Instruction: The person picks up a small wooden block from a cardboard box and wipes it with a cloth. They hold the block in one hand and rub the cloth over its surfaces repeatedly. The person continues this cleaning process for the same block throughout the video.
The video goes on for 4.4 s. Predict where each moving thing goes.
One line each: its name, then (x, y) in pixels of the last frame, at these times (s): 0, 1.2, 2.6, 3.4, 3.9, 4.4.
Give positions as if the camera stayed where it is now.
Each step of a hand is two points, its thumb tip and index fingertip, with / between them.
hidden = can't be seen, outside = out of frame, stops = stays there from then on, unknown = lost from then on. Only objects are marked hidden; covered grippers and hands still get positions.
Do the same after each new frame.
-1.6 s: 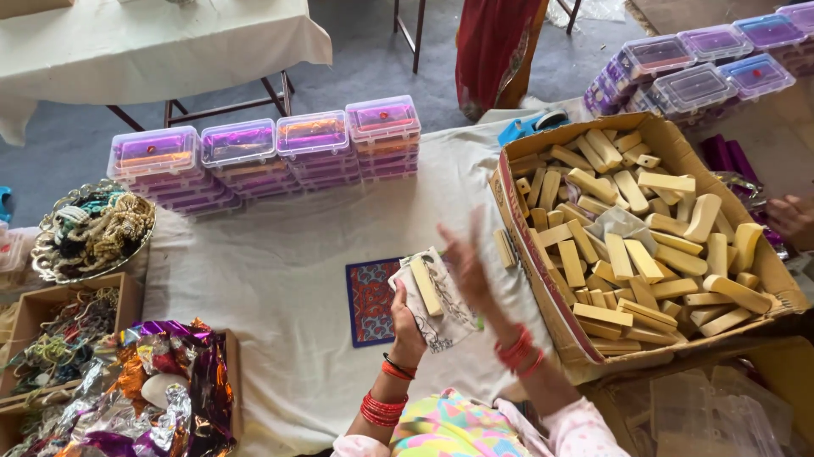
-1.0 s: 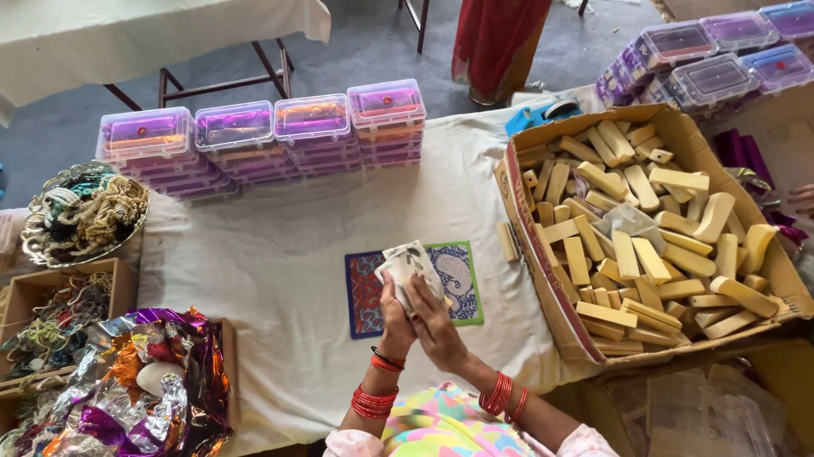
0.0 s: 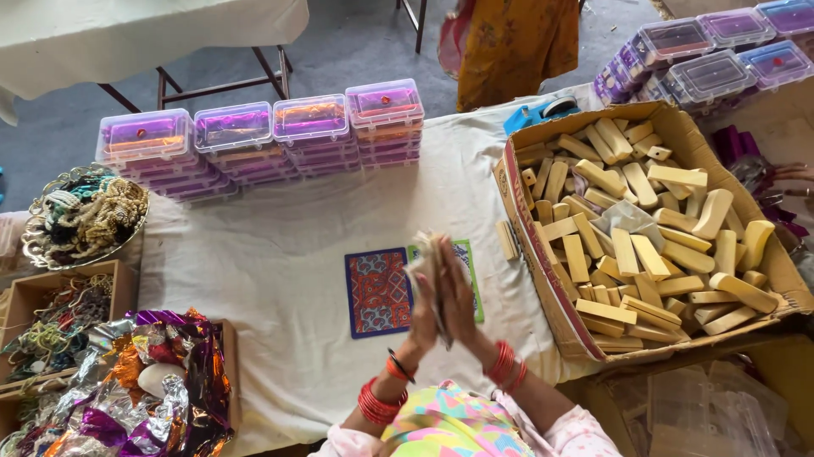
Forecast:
small pale wooden block: (440, 259) (433, 261) (420, 303) (445, 252) (432, 258) (424, 286)
white patterned cloth: (427, 269) (418, 261) (403, 256) (427, 272) (414, 259) (406, 245)
left hand: (417, 278)/(439, 258) (407, 273)/(432, 251) (383, 262)/(418, 255) (437, 296)/(423, 267) (402, 273)/(434, 258) (389, 247)/(426, 243)
right hand: (449, 269)/(452, 239) (439, 279)/(446, 248) (424, 327)/(424, 299) (446, 272)/(458, 243) (438, 280)/(446, 251) (424, 306)/(434, 274)

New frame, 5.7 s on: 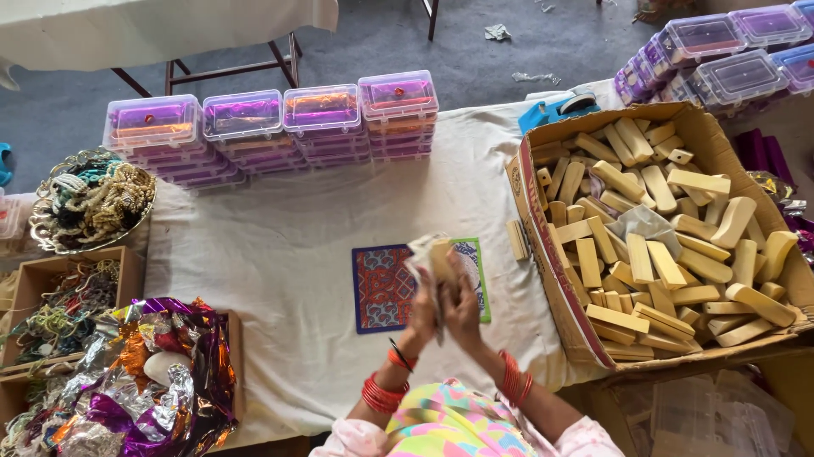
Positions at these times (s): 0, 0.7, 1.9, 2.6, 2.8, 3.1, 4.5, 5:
small pale wooden block: (443, 264) (462, 239) (452, 253) (466, 245) (431, 300) (459, 247) (437, 269) (465, 241)
white patterned cloth: (424, 267) (439, 271) (434, 272) (450, 285) (410, 254) (442, 279) (421, 261) (450, 283)
left hand: (415, 272)/(447, 262) (426, 278)/(439, 260) (423, 280)/(439, 260) (441, 288)/(461, 272) (398, 264)/(431, 253) (430, 284)/(451, 265) (410, 271)/(437, 259) (440, 287)/(459, 272)
right hand: (445, 283)/(455, 252) (451, 257)/(471, 229) (447, 271)/(462, 240) (464, 260)/(479, 232) (444, 311)/(449, 280) (459, 269)/(469, 238) (445, 288)/(454, 259) (462, 260)/(475, 232)

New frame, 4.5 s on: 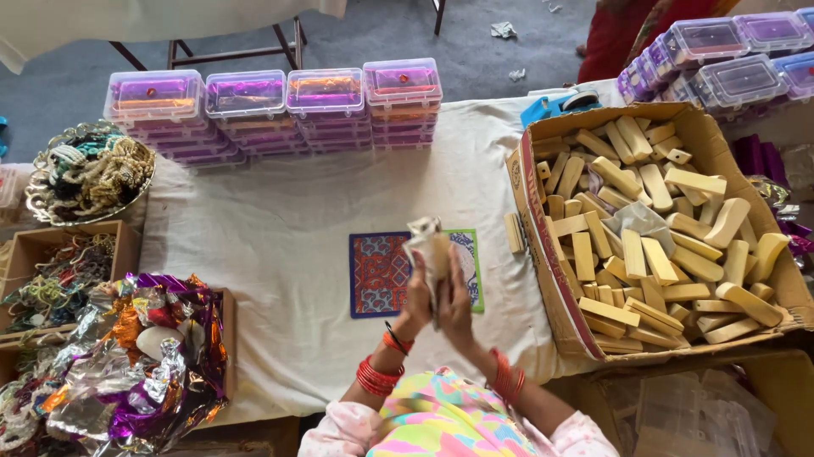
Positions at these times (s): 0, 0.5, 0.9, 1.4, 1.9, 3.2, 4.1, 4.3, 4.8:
small pale wooden block: (439, 258) (468, 231) (443, 250) (426, 264) (416, 273) (437, 241) (431, 261) (440, 245) (432, 261)
white patterned cloth: (422, 251) (450, 273) (424, 254) (412, 237) (406, 230) (420, 242) (416, 229) (422, 243) (417, 235)
left hand: (411, 260)/(438, 250) (441, 277)/(459, 264) (411, 254)/(441, 251) (397, 240)/(428, 237) (386, 224)/(416, 220) (406, 238)/(438, 231) (395, 230)/(431, 221) (406, 240)/(441, 233) (399, 234)/(434, 229)
right hand: (446, 277)/(456, 249) (464, 251)/(478, 223) (445, 262)/(456, 235) (431, 283)/(438, 254) (419, 294)/(424, 266) (442, 259)/(450, 237) (438, 274)/(446, 255) (438, 259)/(446, 237) (436, 278)/(443, 248)

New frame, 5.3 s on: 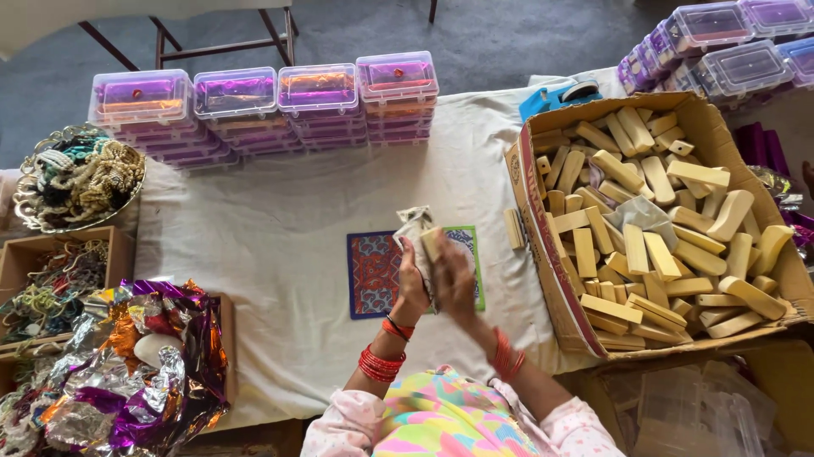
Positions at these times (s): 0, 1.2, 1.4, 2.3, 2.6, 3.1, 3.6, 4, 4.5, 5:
small pale wooden block: (435, 250) (442, 245) (429, 275) (460, 217) (425, 280) (432, 266) (447, 226) (454, 224) (437, 251) (423, 282)
white patterned cloth: (416, 240) (423, 242) (413, 233) (444, 262) (407, 234) (414, 235) (432, 246) (436, 254) (421, 242) (406, 237)
left hand: (400, 241)/(432, 234) (409, 239)/(439, 236) (393, 229)/(423, 225) (426, 246)/(451, 237) (389, 230)/(416, 224) (396, 231)/(423, 221) (420, 242)/(445, 230) (424, 248)/(450, 237) (408, 240)/(440, 237) (383, 228)/(411, 223)
right hand: (439, 260)/(443, 234) (442, 259)/(457, 225) (426, 294)/(436, 262) (457, 231)/(471, 198) (423, 295)/(431, 265) (433, 287)/(444, 256) (449, 246)/(459, 215) (450, 242)/(458, 210) (441, 271)/(447, 240) (423, 304)/(429, 274)

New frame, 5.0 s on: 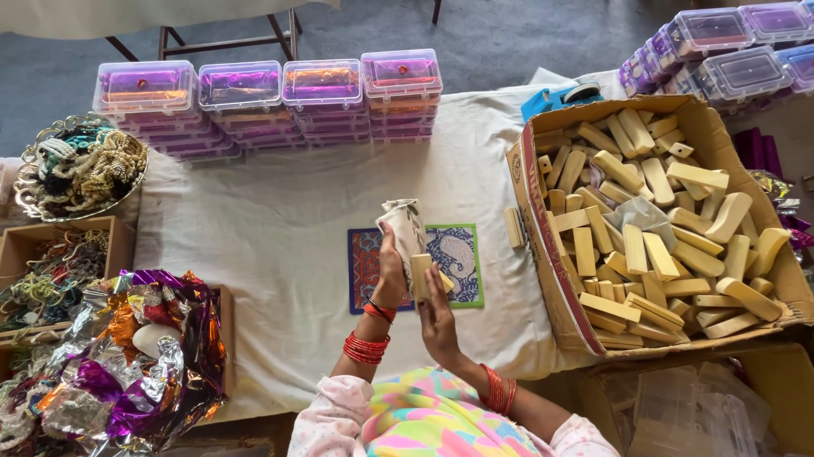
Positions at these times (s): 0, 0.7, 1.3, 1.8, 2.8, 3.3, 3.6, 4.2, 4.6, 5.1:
small pale wooden block: (422, 278) (430, 260) (435, 250) (420, 276) (446, 235) (464, 216) (426, 278) (435, 274) (450, 232) (466, 220)
white patterned cloth: (406, 234) (416, 231) (418, 242) (402, 232) (428, 245) (443, 262) (409, 232) (411, 237) (434, 251) (448, 264)
left hand: (382, 224)/(410, 220) (400, 231)/(430, 228) (406, 240)/(436, 236) (386, 228)/(414, 223) (416, 239)/(444, 233) (430, 250)/(454, 242) (389, 227)/(417, 221) (394, 232)/(422, 225) (424, 241)/(452, 229) (432, 248)/(456, 240)
right hand: (422, 300)/(428, 270) (434, 280)/(440, 250) (440, 272)/(449, 242) (418, 294)/(428, 265) (448, 253)/(461, 224) (460, 233)/(475, 204) (422, 298)/(435, 268) (428, 285)/(438, 260) (455, 242)/(459, 212) (465, 228)/(480, 199)

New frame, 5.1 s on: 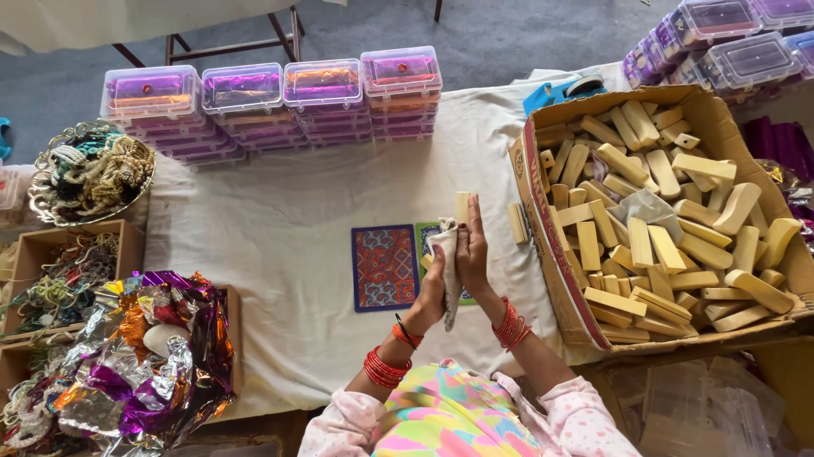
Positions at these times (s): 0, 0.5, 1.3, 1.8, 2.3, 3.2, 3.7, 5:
small pale wooden block: (463, 216) (455, 219) (448, 233) (457, 216) (448, 222) (427, 275) (443, 243) (447, 224)
white patterned cloth: (446, 260) (439, 255) (433, 249) (444, 259) (435, 255) (416, 240) (425, 242) (430, 248)
left hand: (430, 245)/(455, 237) (424, 242)/(449, 233) (419, 241)/(447, 234) (425, 243)/(450, 233) (419, 239)/(447, 232) (394, 231)/(428, 225) (409, 237)/(438, 231) (419, 240)/(443, 230)
right hand: (462, 225)/(476, 195) (455, 232)/(467, 200) (450, 244)/(462, 214) (460, 222)/(467, 196) (448, 232)/(459, 201) (433, 287)/(442, 255) (444, 254)/(457, 225) (450, 239)/(464, 208)

